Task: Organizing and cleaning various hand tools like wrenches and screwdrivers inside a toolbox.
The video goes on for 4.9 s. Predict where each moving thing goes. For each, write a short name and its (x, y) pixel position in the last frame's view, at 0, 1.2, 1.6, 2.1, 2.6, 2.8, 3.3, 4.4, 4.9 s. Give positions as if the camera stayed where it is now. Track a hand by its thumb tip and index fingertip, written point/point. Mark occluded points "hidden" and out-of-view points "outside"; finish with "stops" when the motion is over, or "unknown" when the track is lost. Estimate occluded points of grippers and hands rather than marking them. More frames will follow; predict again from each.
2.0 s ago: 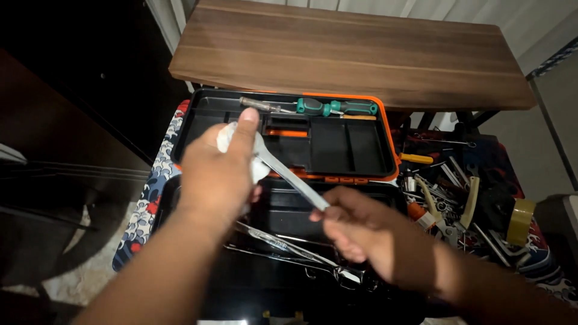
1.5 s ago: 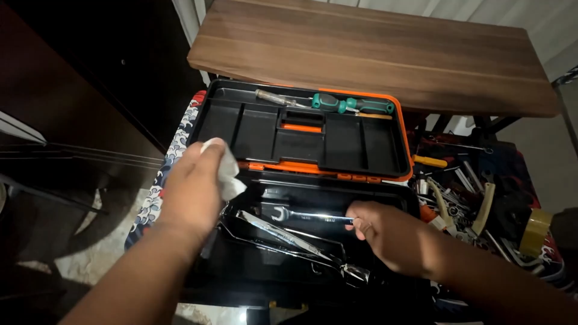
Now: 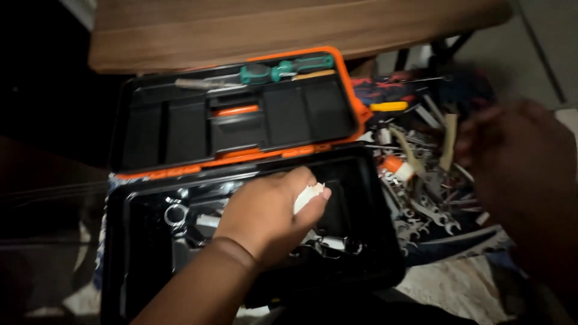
stained white paper tissue: (309, 196) (437, 166) hidden hidden hidden hidden hidden hidden hidden
dull grey open-end wrench: hidden (461, 109) (461, 109) (461, 109) (461, 109) (461, 109) (461, 109) hidden (473, 115)
yellow tape roll: (501, 147) (501, 147) (501, 147) (501, 147) (501, 147) (501, 147) (513, 133) (508, 140) (506, 140)
left hand: (325, 197)/(308, 195) (435, 185)/(437, 171) (405, 186)/(407, 180) (454, 179)/(465, 164) (423, 176)/(425, 167) (415, 179)/(426, 158) (440, 161)/(460, 142) (445, 124)/(476, 96) (450, 119)/(457, 102)
right hand: (477, 125)/(472, 118) (446, 214)/(441, 203) (463, 209)/(470, 202) (490, 203)/(495, 187) (472, 195)/(488, 174) (488, 196)/(491, 179) (476, 166)/(493, 120) (498, 185)/(498, 146) (498, 185)/(497, 148)

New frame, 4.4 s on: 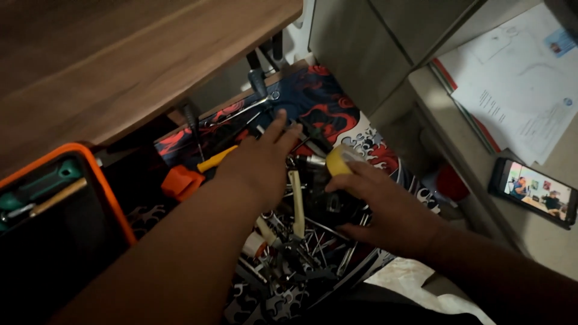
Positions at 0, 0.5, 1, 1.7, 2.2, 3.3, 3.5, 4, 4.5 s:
dull grey open-end wrench: hidden (302, 147) (304, 154) (305, 151) (280, 150) outside outside outside outside
yellow tape roll: (345, 164) (344, 162) (347, 171) (349, 169) (348, 168) (330, 203) (327, 210) stops
left hand: (271, 178)/(295, 126) (279, 164)/(285, 133) (270, 153)/(273, 136) (271, 161)/(271, 142) (258, 151)/(257, 140) outside outside outside outside
right hand: (345, 234)/(329, 190) (348, 229)/(330, 189) (353, 234)/(335, 195) (357, 236)/(336, 196) (357, 235)/(335, 195) outside/(122, 286) outside outside outside

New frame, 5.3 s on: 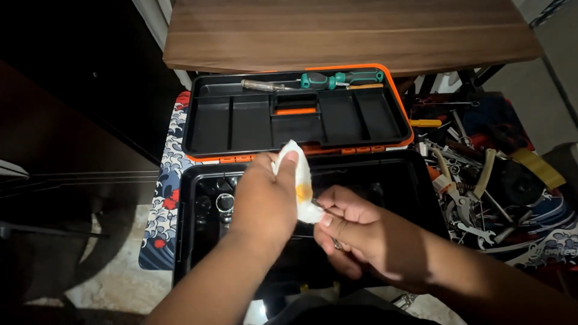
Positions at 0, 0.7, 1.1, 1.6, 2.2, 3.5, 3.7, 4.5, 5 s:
stained white paper tissue: (300, 182) (279, 199) (309, 210) (276, 199) (282, 175) (238, 237) hidden hidden hidden
dull grey open-end wrench: (314, 206) (314, 198) (309, 185) (303, 191) (302, 193) (292, 245) (288, 252) (282, 251) (301, 215)
left hand: (298, 150)/(298, 160) (261, 154)/(269, 159) (319, 163)/(328, 166) (224, 124)/(286, 162) (272, 143)/(276, 155) (224, 262)/(222, 216) (224, 275)/(231, 235) (246, 290)/(234, 264) (243, 294)/(237, 263)
right hand: (325, 218)/(314, 217) (342, 202)/(323, 200) (331, 200)/(318, 197) (326, 212)/(320, 215) (316, 199)/(311, 207) (313, 237)/(305, 238) (307, 243)/(299, 243) (312, 245)/(308, 242) (330, 206)/(327, 206)

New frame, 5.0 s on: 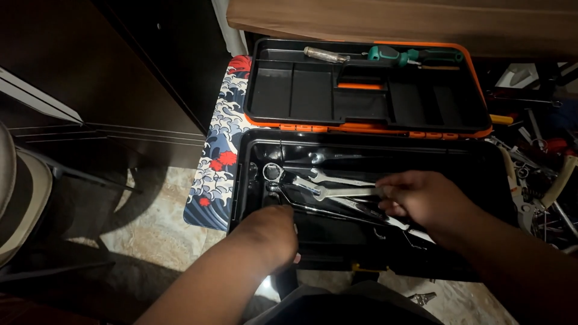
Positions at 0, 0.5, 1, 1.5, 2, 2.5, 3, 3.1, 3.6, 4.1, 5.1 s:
stained white paper tissue: hidden hidden (294, 262) (309, 240) (322, 220) (322, 207) (385, 172) (429, 183) (567, 219) outside outside
shiny chrome combination wrench: (352, 181) (352, 181) (352, 181) (352, 181) (352, 179) (349, 176) (416, 176) (434, 177) outside outside outside
dull grey open-end wrench: (352, 192) (349, 178) (345, 179) (347, 177) (350, 176) (350, 174) (416, 173) (432, 171) (577, 213) outside hidden
small steel open-end wrench: hidden hidden hidden hidden (541, 240) (541, 240) (541, 240) (541, 240) (547, 248) (554, 256) outside
left hand: (293, 259)/(285, 229) (299, 264)/(288, 228) (295, 261)/(286, 220) (300, 219)/(310, 170) (318, 200)/(322, 171) (317, 187)/(321, 166) (407, 151)/(399, 153) (445, 154)/(448, 164) outside outside outside
right hand: (387, 188)/(380, 188) (381, 182)/(374, 179) (370, 193)/(376, 182) (368, 193)/(377, 178) (373, 191)/(376, 175) (381, 192)/(378, 178) (430, 200)/(429, 182) (456, 208)/(455, 188) outside (556, 263)/(556, 253) outside

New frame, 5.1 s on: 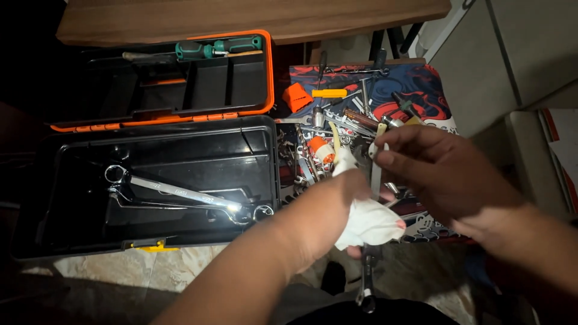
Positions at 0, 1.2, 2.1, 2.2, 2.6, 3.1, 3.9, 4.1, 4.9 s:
stained white paper tissue: (363, 212) (307, 184) (284, 185) (283, 184) (288, 190) (287, 178) (299, 175) (303, 170) (287, 146)
shiny chrome combination wrench: (368, 244) (310, 206) (291, 201) (291, 200) (296, 206) (298, 194) (304, 192) (307, 188) (296, 168)
small steel open-end wrench: (376, 176) (308, 148) (279, 145) (276, 144) (281, 152) (281, 142) (299, 137) (306, 132) (319, 122)
dark steel combination wrench: hidden hidden hidden hidden (372, 173) (386, 155) (407, 126) (394, 96) (317, 163)
left hand: (367, 185)/(392, 201) (311, 155)/(326, 179) (288, 158)/(303, 179) (284, 159)/(301, 179) (287, 163)/(303, 180) (288, 153)/(303, 171) (305, 148)/(316, 168) (311, 145)/(321, 169) (308, 135)/(317, 121)
right hand: (390, 156)/(381, 143) (358, 222)/(373, 206) (351, 214)/(370, 208) (353, 214)/(371, 212) (360, 192)/(372, 192) (397, 154)/(394, 152) (413, 120)/(418, 109) (406, 96)/(405, 90) (322, 117)/(311, 118)

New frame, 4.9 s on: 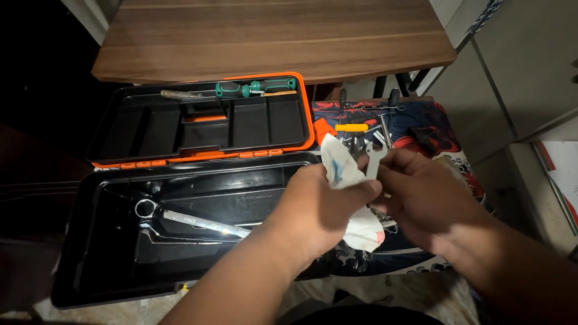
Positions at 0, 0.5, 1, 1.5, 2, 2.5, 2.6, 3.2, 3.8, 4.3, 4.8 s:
stained white paper tissue: (350, 191) (332, 171) (311, 169) (301, 167) (293, 164) (308, 157) (297, 153) (238, 150) (239, 155) (239, 156) (240, 160)
shiny chrome combination wrench: (361, 212) (344, 203) (319, 217) (330, 204) (314, 205) (313, 212) (307, 208) (280, 176) (292, 170) stops
small steel open-end wrench: (373, 167) (356, 155) (350, 159) (353, 167) (336, 173) (324, 168) (324, 168) (326, 179) (332, 182) (336, 178) (351, 176)
dark steel combination wrench: (375, 206) (337, 208) (323, 213) (297, 217) (302, 219) (309, 222) (308, 220) (281, 185) (286, 191) (287, 189) (290, 186)
left hand: (376, 183)/(376, 168) (352, 179)/(346, 154) (338, 179)/(336, 153) (331, 176)/(320, 143) (316, 166)/(319, 156) (309, 165)/(318, 165) (303, 159)/(313, 165) (254, 132)/(271, 145) (254, 141)/(273, 143) (255, 147)/(272, 143) (254, 147)/(276, 144)
right hand: (374, 161)/(360, 162) (371, 144)/(345, 144) (355, 139)/(336, 143) (347, 141)/(328, 144) (335, 141)/(313, 142) (319, 128)/(288, 132) (321, 128)/(286, 129) (282, 184)/(288, 179) (301, 189)/(297, 183) (315, 180)/(309, 190) (313, 182)/(317, 181)

